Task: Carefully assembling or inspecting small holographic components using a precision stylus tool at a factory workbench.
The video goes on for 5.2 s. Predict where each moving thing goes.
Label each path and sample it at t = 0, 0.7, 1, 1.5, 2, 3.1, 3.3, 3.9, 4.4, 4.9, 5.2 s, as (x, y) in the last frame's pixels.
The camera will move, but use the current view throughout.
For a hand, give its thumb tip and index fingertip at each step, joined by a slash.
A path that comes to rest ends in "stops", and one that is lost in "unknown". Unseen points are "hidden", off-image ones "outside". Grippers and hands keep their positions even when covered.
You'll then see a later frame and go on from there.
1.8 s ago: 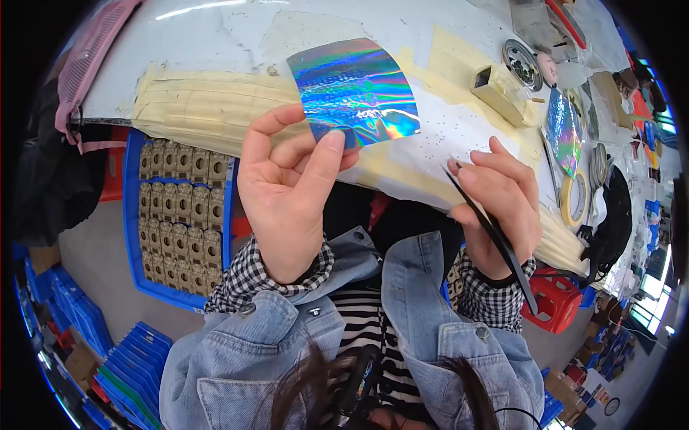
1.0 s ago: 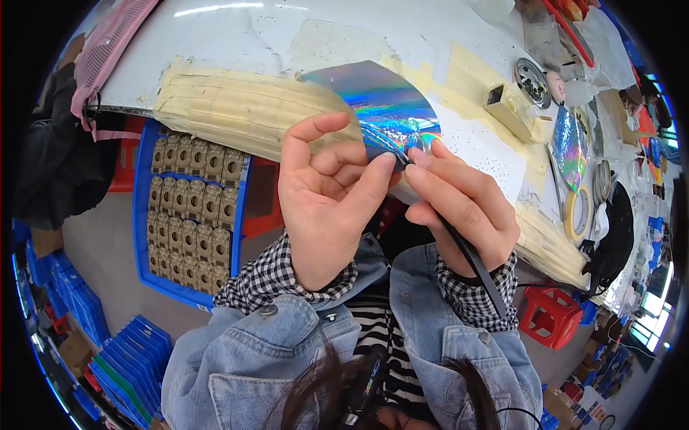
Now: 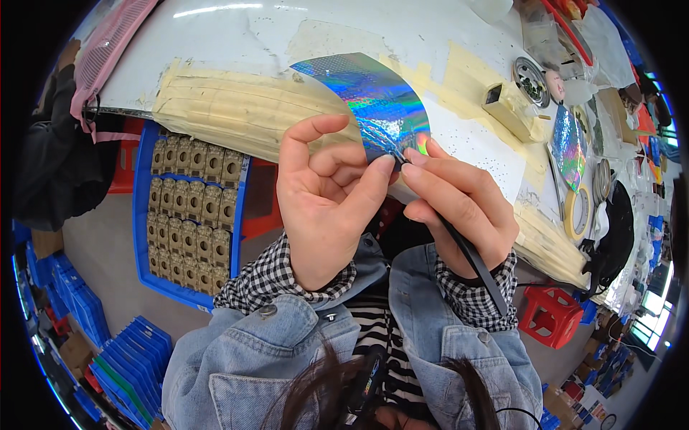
black tweezers: (461, 239) (456, 245) (459, 244) (465, 243) (465, 248) (455, 242) (459, 241) (460, 244) (464, 240) (475, 234) (452, 248)
left hand: (384, 165)/(337, 117) (381, 169)/(343, 115) (383, 164)/(340, 116) (347, 143)/(311, 102) (350, 141)/(313, 100) (383, 167)/(339, 115) (383, 169)/(339, 117) (383, 166)/(338, 115) (381, 168)/(336, 117) (386, 171)/(342, 120) (383, 165)/(342, 121)
right hand: (399, 208)/(406, 170) (398, 211)/(404, 174) (400, 213)/(406, 175) (438, 210)/(443, 184) (430, 214)/(439, 183) (399, 215)/(403, 175) (401, 214)/(406, 174) (402, 219)/(407, 177) (404, 221)/(407, 175) (413, 217)/(413, 169) (398, 217)/(406, 178)

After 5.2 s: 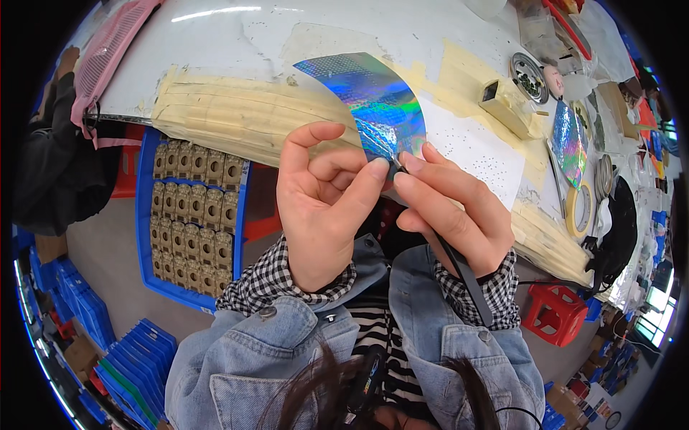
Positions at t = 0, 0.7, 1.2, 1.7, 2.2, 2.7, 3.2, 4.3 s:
black tweezers: (448, 248) (450, 248) (450, 246) (454, 244) (450, 246) (462, 248) (450, 242) (447, 250)
left hand: (378, 167)/(336, 123) (375, 166)/(339, 124) (375, 168)/(337, 124) (376, 169)/(334, 124) (376, 165)/(338, 125) (366, 160)/(333, 121) (331, 143)/(301, 110) (375, 167)/(324, 112)
right hand: (394, 218)/(400, 179) (394, 218)/(400, 179) (395, 217)/(400, 178) (397, 219)/(401, 176) (395, 218)/(400, 179) (403, 220)/(411, 183) (420, 207)/(424, 182) (390, 221)/(394, 180)

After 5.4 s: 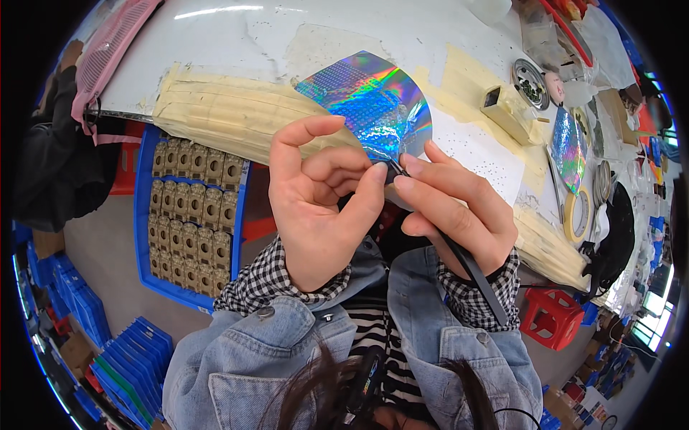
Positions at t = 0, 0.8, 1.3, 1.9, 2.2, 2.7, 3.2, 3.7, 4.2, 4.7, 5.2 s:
holographic sticker sheet: (374, 105) (370, 103) (381, 106) (366, 102) (363, 103) (370, 105) (383, 105) (384, 105) stops
black tweezers: (454, 245) (454, 246) (449, 252) (469, 228) (470, 225) (508, 226) (465, 235) (467, 235) (461, 240) (455, 241) (447, 246)
left hand: (379, 174)/(330, 118) (380, 173)/(331, 118) (378, 169)/(335, 118) (348, 146)/(304, 108) (347, 147)/(305, 107) (358, 154)/(316, 114) (367, 158)/(330, 106) (374, 162)/(338, 112) (375, 162)/(340, 114) stops
right hand: (395, 225)/(402, 181) (394, 220)/(398, 177) (394, 220)/(400, 184) (422, 203)/(430, 174) (423, 198)/(426, 170) (448, 202)/(464, 164) (402, 221)/(406, 170) (406, 218)/(403, 172) (401, 217)/(401, 172) (398, 217)/(398, 174) (394, 220)/(397, 177)

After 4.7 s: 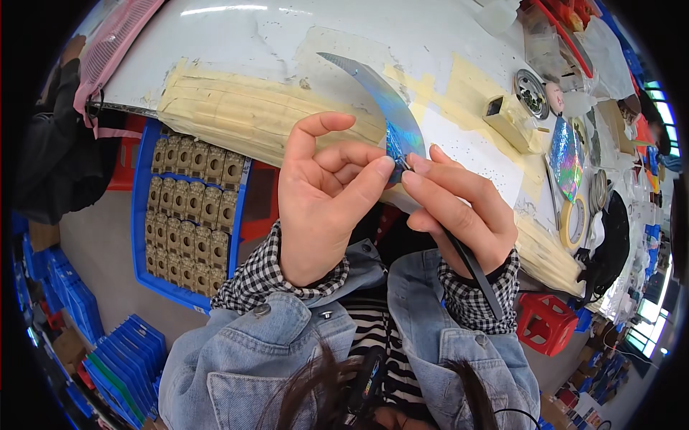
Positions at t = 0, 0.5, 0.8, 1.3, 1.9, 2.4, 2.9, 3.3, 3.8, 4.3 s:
black tweezers: (458, 244) (450, 249) (459, 243) (445, 253) (464, 250) (458, 255) (472, 256) (451, 258) (446, 253) hidden
left hand: (382, 167)/(349, 118) (380, 165)/(350, 122) (381, 169)/(348, 121) (379, 168)/(350, 123) (375, 162)/(345, 119) (351, 150)/(327, 109) (359, 152)/(328, 111) (372, 162)/(334, 118) (379, 171)/(339, 120) unknown
right hand: (403, 220)/(405, 178) (399, 222)/(404, 181) (401, 218)/(405, 173) (398, 219)/(404, 180) (410, 226)/(417, 186) (428, 225)/(433, 198) (430, 231)/(442, 197) (399, 240)/(405, 193) (395, 225)/(400, 181) unknown

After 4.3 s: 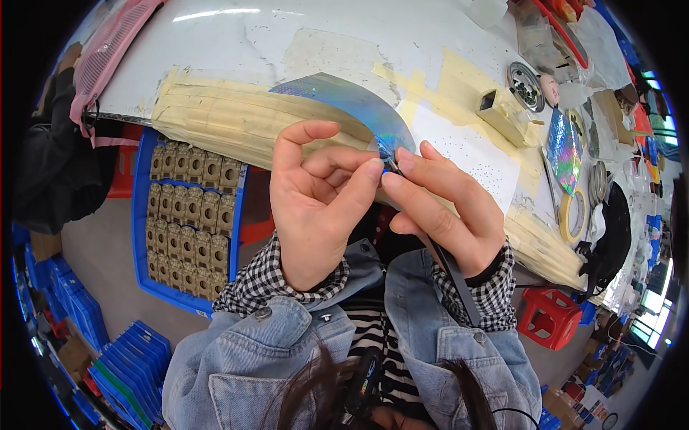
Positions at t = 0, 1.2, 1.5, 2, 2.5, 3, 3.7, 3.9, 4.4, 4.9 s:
holographic sticker sheet: hidden (369, 105) (368, 106) (367, 107) (365, 106) (358, 103) (360, 104) (359, 104) (382, 114) (384, 112)
black tweezers: hidden (440, 251) (438, 251) (438, 250) (439, 250) (485, 243) (477, 243) (503, 237) (451, 257) (453, 244)

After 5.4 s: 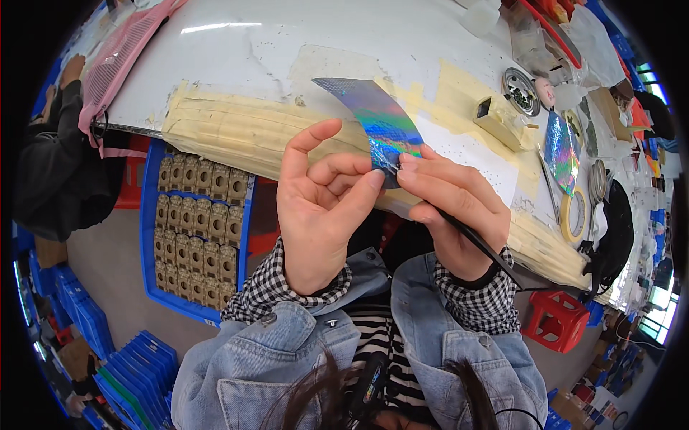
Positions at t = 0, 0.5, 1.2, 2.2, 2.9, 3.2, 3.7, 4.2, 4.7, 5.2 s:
holographic sticker sheet: (382, 126) (384, 126) (379, 126) (381, 128) (366, 121) (368, 120) (387, 128) (385, 129) (378, 128) (374, 126)
black tweezers: (465, 229) (459, 238) (441, 253) (463, 251) (470, 248) (469, 252) (476, 255) (454, 240) (451, 237) (449, 238)
left hand: (375, 178)/(335, 123) (375, 181)/(335, 128) (374, 181)/(340, 130) (364, 174)/(327, 131) (343, 160)/(306, 124) (345, 161)/(309, 123) (359, 167)/(315, 112) (367, 172)/(325, 118) (369, 173)/(330, 126) (369, 172)/(330, 127)
right hand: (406, 212)/(402, 174) (400, 222)/(400, 181) (390, 221)/(393, 184) (409, 230)/(416, 192) (441, 219)/(445, 192) (439, 222)/(446, 194) (424, 235)/(433, 193) (394, 225)/(400, 182) (394, 221)/(396, 180) (390, 215)/(394, 178)

